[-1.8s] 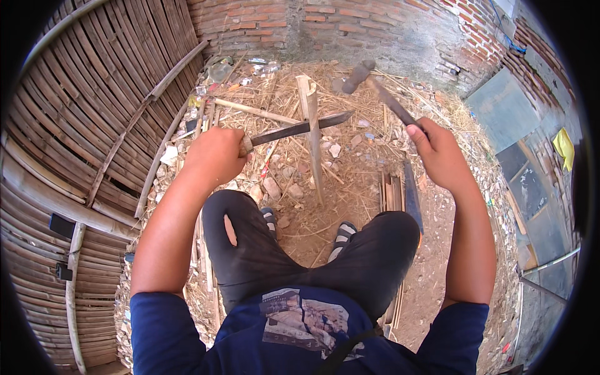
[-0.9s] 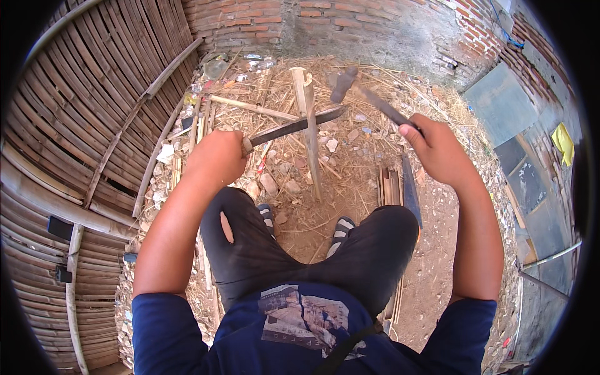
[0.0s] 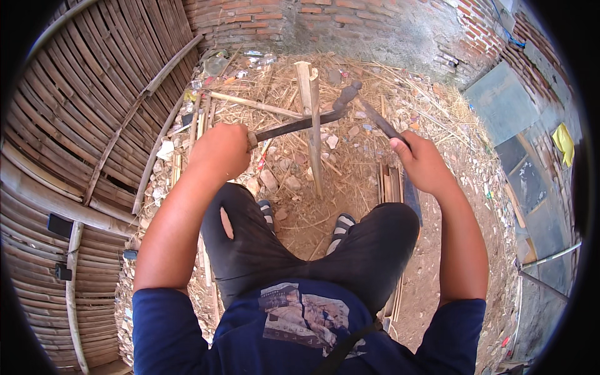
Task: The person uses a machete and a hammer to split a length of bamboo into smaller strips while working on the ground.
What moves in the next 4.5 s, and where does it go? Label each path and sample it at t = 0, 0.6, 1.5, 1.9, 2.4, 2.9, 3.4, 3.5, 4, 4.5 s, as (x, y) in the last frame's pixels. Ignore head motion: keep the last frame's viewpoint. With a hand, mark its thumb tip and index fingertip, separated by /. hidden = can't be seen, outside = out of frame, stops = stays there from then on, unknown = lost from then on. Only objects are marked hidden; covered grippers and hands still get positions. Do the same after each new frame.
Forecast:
machete with wooden handle: (291, 128) (296, 128) (294, 133) (300, 137) (300, 141) (295, 146) (298, 147) (295, 147) (306, 154) (303, 153)
hammer with wooden handle: (371, 112) (377, 119) (365, 115) (365, 129) (359, 130) (355, 134) (357, 140) (359, 131) (359, 142) (357, 138)
partly split bamboo length: (313, 126) (313, 122) (311, 123) (316, 123) (316, 123) (310, 126) (311, 125) (309, 124) (325, 126) (319, 125)
left hand: (244, 152)/(238, 145) (251, 160)/(247, 152) (248, 163)/(246, 156) (253, 163)/(252, 157) (257, 166)/(255, 162) (252, 170)/(250, 167) (256, 172)/(255, 168) (254, 172)/(253, 168) (263, 175)/(263, 169) (265, 175)/(262, 168)
right hand: (394, 140)/(405, 147) (406, 144)/(413, 151) (385, 136)/(398, 144) (384, 144)/(396, 155) (377, 148)/(390, 156) (371, 156)/(383, 166) (371, 162)/(382, 167) (376, 154)/(386, 161) (372, 160)/(382, 165) (368, 164)/(380, 170)

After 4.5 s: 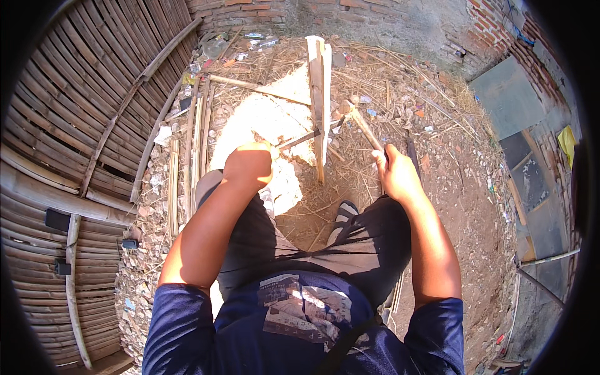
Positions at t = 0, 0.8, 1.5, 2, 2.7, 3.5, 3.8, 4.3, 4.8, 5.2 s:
hammer with wooden handle: (362, 124) (397, 100) (412, 101) (404, 103) (354, 134) (363, 114) (338, 133) (335, 127) (372, 98) (349, 104)
partly split bamboo length: (321, 109) (342, 113) (329, 105) (323, 104) (314, 97) (306, 94) (302, 91) (311, 92) (305, 94) (306, 92)
left hand: (262, 162)/(260, 154) (277, 154)/(266, 150) (267, 153)/(261, 148) (262, 154)/(259, 151) (258, 151)/(264, 148) (255, 152)/(262, 148) (254, 151)/(261, 148) (258, 154)/(264, 151) (259, 158)/(265, 154) (259, 160)/(266, 156)
right hand: (373, 152)/(386, 158) (402, 137)/(397, 145) (398, 144)/(404, 149) (395, 143)/(397, 153) (360, 155)/(368, 161) (367, 141)/(372, 153) (344, 152)/(351, 161) (346, 149)/(353, 157) (359, 129)/(363, 140) (350, 132)/(355, 140)

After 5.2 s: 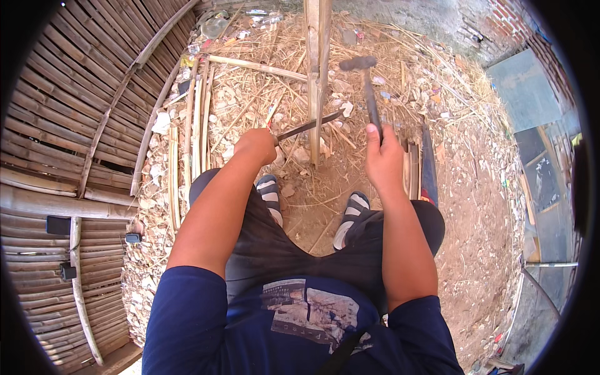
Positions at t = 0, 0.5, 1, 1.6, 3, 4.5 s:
machete with wooden handle: (303, 128) (304, 130) (305, 132) (304, 132) (304, 135) (307, 139)
hammer with wooden handle: (369, 94) (361, 108) (350, 126) (357, 115) (379, 102) (358, 109)
left hand: (264, 153)/(272, 147) (267, 152)/(272, 148) (268, 154)/(272, 149) (268, 152)/(272, 148) (273, 157)/(272, 156) (277, 161)/(278, 156)
right hand: (369, 127)/(374, 135) (364, 134)/(367, 143) (356, 145)/(360, 152) (359, 137)/(363, 145) (363, 135)/(368, 138) (358, 132)/(360, 141)

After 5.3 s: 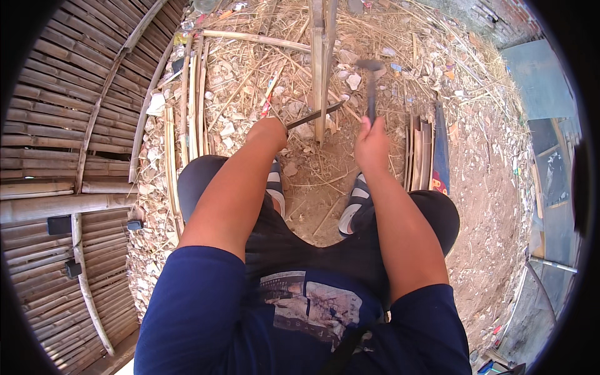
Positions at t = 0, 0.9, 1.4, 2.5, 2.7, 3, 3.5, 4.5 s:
machete with wooden handle: (308, 117) (312, 125) (310, 121) (303, 124) (313, 126) (305, 125) stops
hammer with wooden handle: (371, 90) (345, 124) (378, 84) (356, 85) (376, 94) (346, 126) (340, 119) (346, 114)
partly split bamboo length: (322, 60) (338, 62) (328, 69) (314, 65) (332, 72) (313, 67) (324, 70) (320, 78)
left hand: (275, 140)/(280, 136) (281, 138)/(280, 134) (283, 144)/(282, 142) (292, 147)/(295, 130) (297, 149)/(293, 144) (286, 147)/(279, 144) stops
right hand: (362, 120)/(367, 125) (349, 142)/(357, 147) (370, 109)/(371, 119) (356, 109)/(360, 121) (368, 122)/(371, 131) (351, 141)/(359, 147) stops

